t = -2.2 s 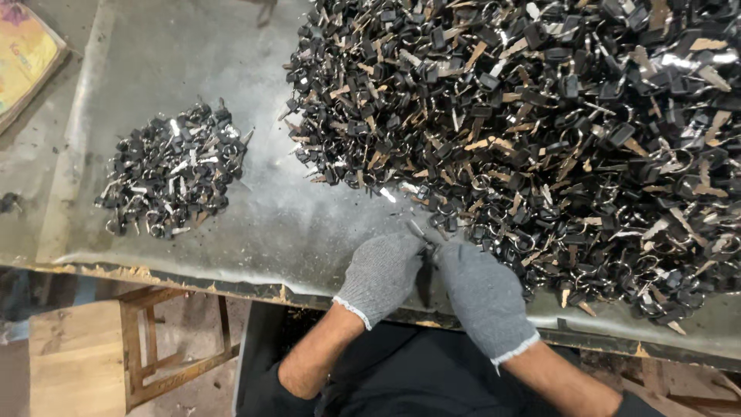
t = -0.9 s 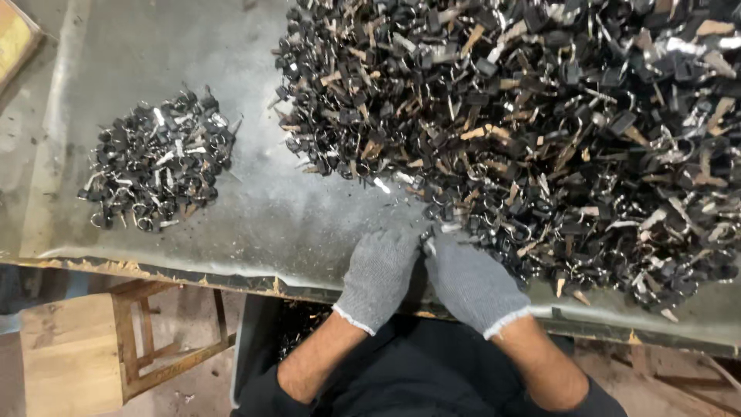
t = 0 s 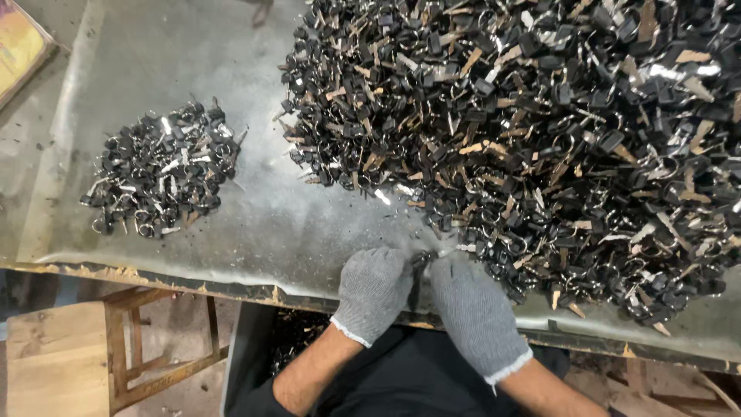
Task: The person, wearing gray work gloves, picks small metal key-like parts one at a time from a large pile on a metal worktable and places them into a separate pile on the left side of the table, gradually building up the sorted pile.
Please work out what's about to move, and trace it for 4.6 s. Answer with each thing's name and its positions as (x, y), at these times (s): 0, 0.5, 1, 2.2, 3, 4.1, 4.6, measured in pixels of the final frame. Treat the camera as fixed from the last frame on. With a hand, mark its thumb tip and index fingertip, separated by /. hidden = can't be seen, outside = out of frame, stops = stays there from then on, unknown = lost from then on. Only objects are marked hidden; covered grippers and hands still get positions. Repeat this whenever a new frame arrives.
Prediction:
black-headed keys on a ring: hidden hidden (443, 232) (423, 236) (433, 235) (421, 233) (424, 234)
small metal hand tool: (426, 256) (426, 255) (436, 272) (424, 252) hidden hidden (428, 253)
left hand: (409, 270)/(402, 267) (403, 264)/(395, 266) (433, 245)/(433, 231) (412, 262)/(413, 253) (413, 257)/(418, 239) (404, 259)/(412, 242) (409, 262)/(410, 246)
right hand: (441, 283)/(445, 268) (435, 271)/(441, 263) (439, 283)/(452, 270) (422, 271)/(434, 254) (441, 268)/(445, 250) (438, 275)/(441, 257) (433, 266)/(447, 253)

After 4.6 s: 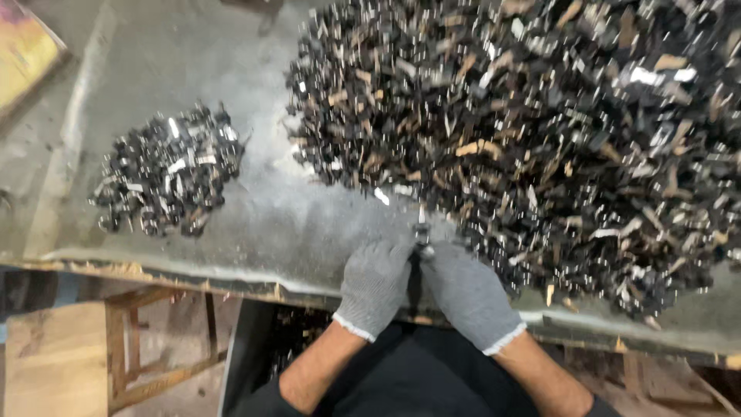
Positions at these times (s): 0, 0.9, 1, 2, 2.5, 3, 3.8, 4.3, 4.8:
small metal hand tool: (426, 253) (423, 264) (423, 266) (434, 267) (420, 251) (426, 261) (415, 252) (421, 247) (432, 237)
left hand: (407, 261)/(408, 246) (406, 269)/(404, 266) (407, 273)/(404, 271) (416, 250)/(417, 239) (403, 258)/(406, 250) (418, 219)/(417, 203) (400, 254)/(410, 235) stops
right hand: (431, 265)/(444, 253) (436, 278)/(443, 272) (436, 279)/(446, 276) (437, 287)/(448, 267) (426, 263)/(436, 253) (427, 279)/(440, 257) (423, 271)/(433, 245) (427, 265)/(436, 250) (423, 260)/(431, 250)

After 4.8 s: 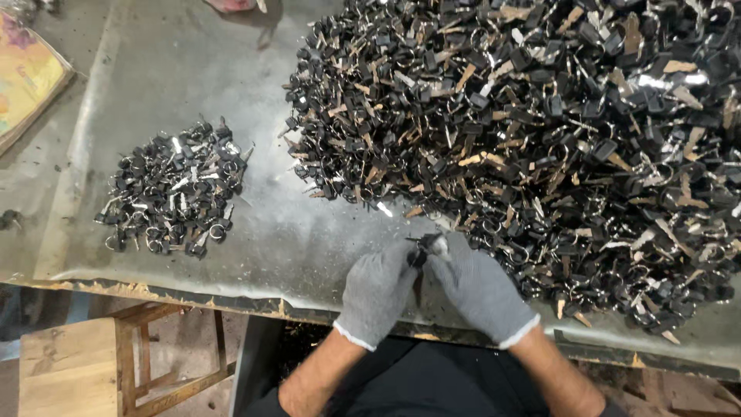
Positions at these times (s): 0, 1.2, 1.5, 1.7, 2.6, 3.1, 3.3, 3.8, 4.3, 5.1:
black-headed keys on a ring: (421, 247) (432, 237) (436, 254) (427, 258) (423, 245) (419, 252) (424, 252) (422, 247) (424, 254) (428, 251)
small metal hand tool: (438, 247) (438, 248) (451, 272) (440, 272) (425, 256) (435, 252) (434, 254) (431, 258) (429, 273) (431, 266)
left hand: (410, 268)/(413, 249) (425, 258)/(423, 244) (420, 264)/(419, 249) (416, 269)/(413, 252) (407, 266)/(412, 253) (404, 269)/(410, 249) (407, 272)/(413, 255) (410, 268)/(409, 256) (409, 269)/(417, 248) (407, 274)/(421, 255)
right hand: (429, 271)/(437, 261) (443, 263)/(459, 250) (450, 287)/(463, 271) (436, 287)/(447, 268) (434, 270)/(440, 262) (435, 275)/(448, 252) (440, 282)/(448, 270) (429, 272)/(444, 256) (443, 289)/(444, 272) (431, 282)/(443, 273)

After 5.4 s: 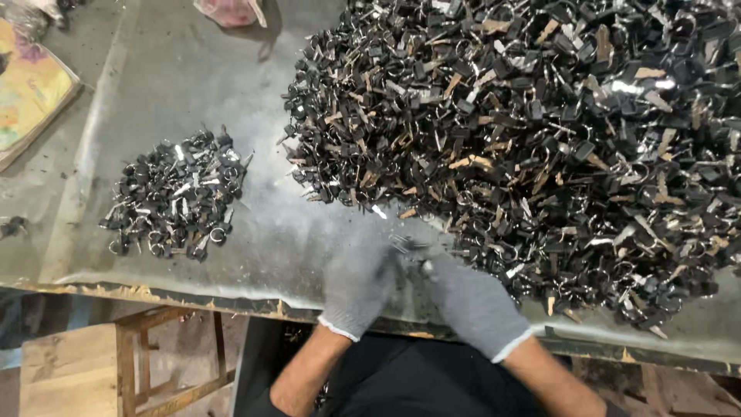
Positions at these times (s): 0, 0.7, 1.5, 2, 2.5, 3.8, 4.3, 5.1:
black-headed keys on a ring: hidden (434, 261) (412, 263) (422, 251) (424, 252) (423, 244) (422, 253) (426, 251)
left hand: (385, 257)/(390, 246) (426, 260)/(431, 250) (408, 272)/(403, 256) (408, 269)/(410, 254) (410, 264)/(412, 256) (402, 273)/(412, 248) (407, 277)/(401, 273) (410, 275)/(405, 273)
right hand: (430, 281)/(442, 272) (441, 307)/(441, 285) (429, 294)/(440, 281) (422, 278)/(438, 271) (444, 274)/(446, 260) (426, 283)/(433, 268) (447, 291)/(446, 257) (430, 280)/(443, 246)

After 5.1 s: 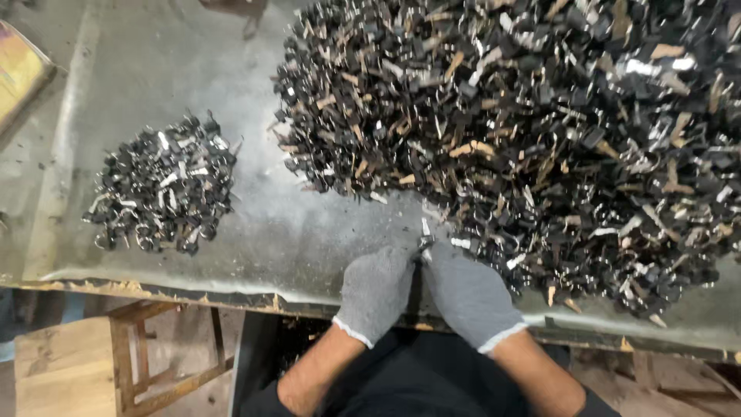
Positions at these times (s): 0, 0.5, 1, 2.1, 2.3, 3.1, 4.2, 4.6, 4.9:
black-headed keys on a ring: hidden hidden (440, 254) (422, 240) (420, 243) (427, 244) (241, 228) hidden hidden
black-headed keys on a ring: hidden hidden hidden hidden hidden hidden hidden (443, 263) (416, 233)
small metal hand tool: hidden hidden (411, 299) (432, 251) (422, 254) (434, 267) (424, 259) (428, 268) (431, 275)
left hand: (408, 264)/(403, 262) (408, 272)/(401, 268) (427, 256)/(436, 231) (407, 264)/(407, 245) (408, 261)/(407, 248) (409, 268)/(404, 258) (400, 206)/(397, 192) (429, 245)/(434, 220) (400, 257)/(400, 233)
right hand: (429, 269)/(442, 234) (431, 278)/(442, 240) (419, 310)/(427, 291) (428, 264)/(440, 244) (430, 267)/(440, 256) (437, 282)/(449, 245) (427, 277)/(440, 256) (444, 290)/(447, 273) (430, 289)/(434, 248)

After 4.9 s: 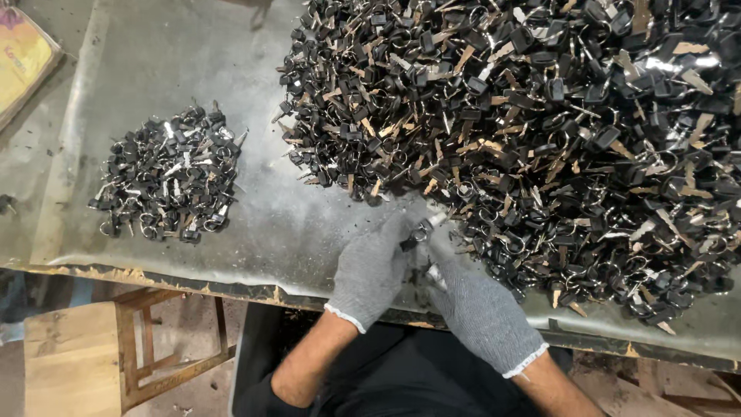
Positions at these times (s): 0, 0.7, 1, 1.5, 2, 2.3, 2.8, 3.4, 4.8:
black-headed keys on a ring: (420, 232) (425, 235) (426, 236) (416, 238) (417, 233) (421, 251) (418, 249) hidden hidden
small metal hand tool: (434, 275) (433, 256) (435, 250) (426, 261) (426, 257) (426, 255) (426, 251) (443, 269) (425, 253)
left hand: (403, 255)/(404, 231) (406, 257)/(410, 242) (404, 260)/(408, 246) (403, 256)/(405, 237) (403, 264)/(404, 237) (406, 265)/(407, 252) (400, 260)/(401, 250) (418, 253)/(411, 228) (408, 261)/(411, 251)
right hand: (433, 289)/(438, 247) (430, 273)/(445, 233) (426, 272)/(436, 262) (429, 274)/(438, 262) (429, 267)/(438, 255) (439, 282)/(446, 269) (431, 268)/(443, 257) (441, 288)/(447, 247) (434, 266)/(443, 255)

